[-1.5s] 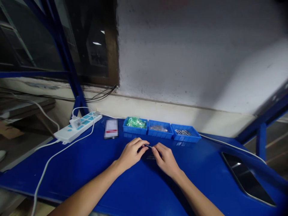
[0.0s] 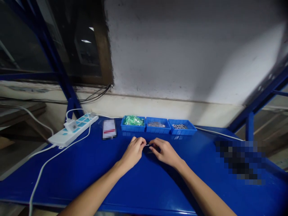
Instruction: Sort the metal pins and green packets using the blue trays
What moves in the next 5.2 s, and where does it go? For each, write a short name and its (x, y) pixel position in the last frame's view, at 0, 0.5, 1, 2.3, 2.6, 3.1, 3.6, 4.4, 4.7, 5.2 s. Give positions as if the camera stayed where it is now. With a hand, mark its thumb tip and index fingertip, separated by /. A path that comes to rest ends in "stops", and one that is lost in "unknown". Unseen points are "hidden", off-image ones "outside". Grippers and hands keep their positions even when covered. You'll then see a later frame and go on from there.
metal pin: (148, 145) (149, 144) (149, 144) (148, 144) (149, 142) (148, 143) (148, 143) (162, 133) (180, 128) hidden
left hand: (144, 144)/(146, 146) (146, 144)/(148, 145) (146, 144)/(147, 146) (143, 144)/(146, 147) (146, 144)/(147, 143) (145, 143)/(145, 146) (143, 142)/(144, 146) (147, 144)/(147, 147) (152, 146)/(151, 147) (146, 143)/(147, 145)
right hand: (151, 147)/(149, 145) (153, 144)/(151, 146) (152, 145)/(151, 145) (153, 144)/(151, 146) (154, 141)/(153, 144) (152, 142)/(151, 145) (152, 144)/(150, 144) (166, 135)/(164, 135) (179, 127)/(179, 125) (154, 143)/(151, 141)

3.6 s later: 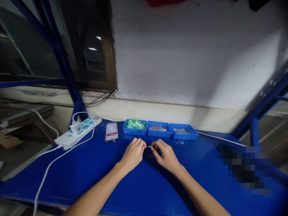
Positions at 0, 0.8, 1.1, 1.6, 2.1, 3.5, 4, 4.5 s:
metal pin: (149, 146) (162, 136) (181, 132) hidden hidden hidden hidden hidden
metal pin: hidden hidden hidden (151, 148) (151, 145) (183, 107) (183, 112) (161, 136)
left hand: (144, 146)/(146, 150) (148, 148)/(149, 150) (153, 150)/(152, 150) (148, 146)/(148, 149) (147, 142)/(150, 144) (242, 207)/(236, 193) unknown
right hand: (153, 148)/(151, 148) (167, 139)/(165, 138) (180, 131)/(180, 130) (155, 147)/(153, 145) (154, 146)/(152, 148) (184, 111)/(185, 118) (184, 113)/(184, 119) (167, 134)/(166, 146)

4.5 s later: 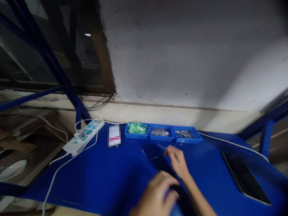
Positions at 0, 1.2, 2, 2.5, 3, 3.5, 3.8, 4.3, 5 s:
metal pin: (162, 147) (154, 178) (185, 146) hidden hidden hidden hidden hidden hidden
metal pin: (144, 153) (144, 153) (144, 153) (150, 160) (151, 160) (150, 159) (151, 157) (150, 159) (149, 161)
right hand: (169, 147)/(167, 157) (158, 180)/(156, 182) (183, 150)/(185, 157) (156, 159)/(156, 157) (153, 160)/(152, 162) (154, 159)/(152, 161) (155, 157)/(154, 160) (153, 160)/(152, 163) (152, 163)/(152, 164)

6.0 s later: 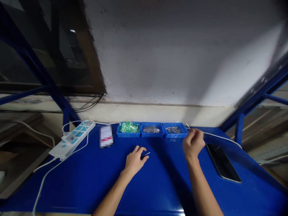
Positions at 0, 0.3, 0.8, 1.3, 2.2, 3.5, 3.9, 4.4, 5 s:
metal pin: (147, 154) (147, 153) (147, 154) (146, 158) (148, 155) (148, 154) (149, 154) (180, 146) hidden
left hand: (146, 155)/(145, 152) (144, 153)/(146, 154) (143, 152)/(145, 154) (143, 152)/(146, 154) (144, 153)/(146, 155) (145, 153)/(146, 155) (145, 153)/(146, 156) (145, 152)/(146, 157) (145, 154)/(147, 158)
right hand: (189, 133)/(189, 132) (163, 149)/(163, 149) (154, 158)/(151, 153) (148, 159)/(148, 159) (151, 154)/(151, 158) (150, 156)/(150, 156) (150, 156)/(150, 154) (180, 151)/(178, 148) (164, 139)/(168, 132)

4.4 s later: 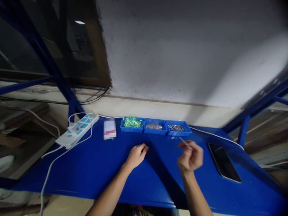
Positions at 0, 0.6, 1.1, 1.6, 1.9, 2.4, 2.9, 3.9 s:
blue plastic tray: (178, 128) (178, 128) (180, 131) (181, 135) (181, 134) (179, 134) (180, 135) (176, 138)
blue plastic tray: (155, 127) (155, 127) (155, 127) (155, 127) (155, 127) (155, 127) (157, 131) (151, 136)
pile of metal pins: (176, 128) (176, 128) (178, 131) (180, 135) (180, 134) (178, 133) (178, 134) (175, 136)
bunch of clear plastic packets: (154, 126) (154, 126) (154, 126) (154, 126) (154, 126) (154, 126) (158, 131) (151, 138)
left hand: (147, 147)/(148, 152) (147, 149)/(149, 152) (147, 145)/(148, 148) (146, 147)/(148, 148) (147, 149)/(148, 150) (150, 148)/(151, 147) (162, 140)/(157, 139) (146, 147)/(146, 144)
right hand: (184, 147)/(182, 144) (167, 135)/(171, 129) (173, 133)/(175, 136) (177, 136)/(177, 138) (179, 136)/(186, 135) (185, 137)/(184, 135) (189, 137)/(188, 133) (185, 140)/(185, 132)

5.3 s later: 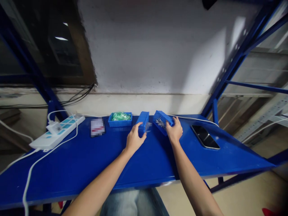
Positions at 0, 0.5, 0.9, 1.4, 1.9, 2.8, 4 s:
blue plastic tray: (163, 122) (166, 123) (165, 124) (165, 122) (164, 122) (170, 115) (162, 115)
blue plastic tray: (143, 123) (145, 124) (141, 122) (138, 121) (137, 124) (147, 114) (143, 115)
pile of metal pins: (160, 124) (163, 125) (162, 128) (160, 132) stops
bunch of clear plastic packets: (148, 127) (148, 134) stops
left hand: (144, 133)/(142, 123) (143, 133)/(140, 121) (137, 132)/(135, 119) (136, 130)/(131, 119) (135, 133)/(129, 121) (144, 115)/(137, 111) (121, 122)/(119, 117)
right hand: (169, 122)/(173, 117) (172, 123)/(178, 118) (173, 125)/(175, 122) (170, 126)/(174, 121) (172, 126)/(174, 120) (176, 115)/(184, 116) (170, 116)/(171, 114)

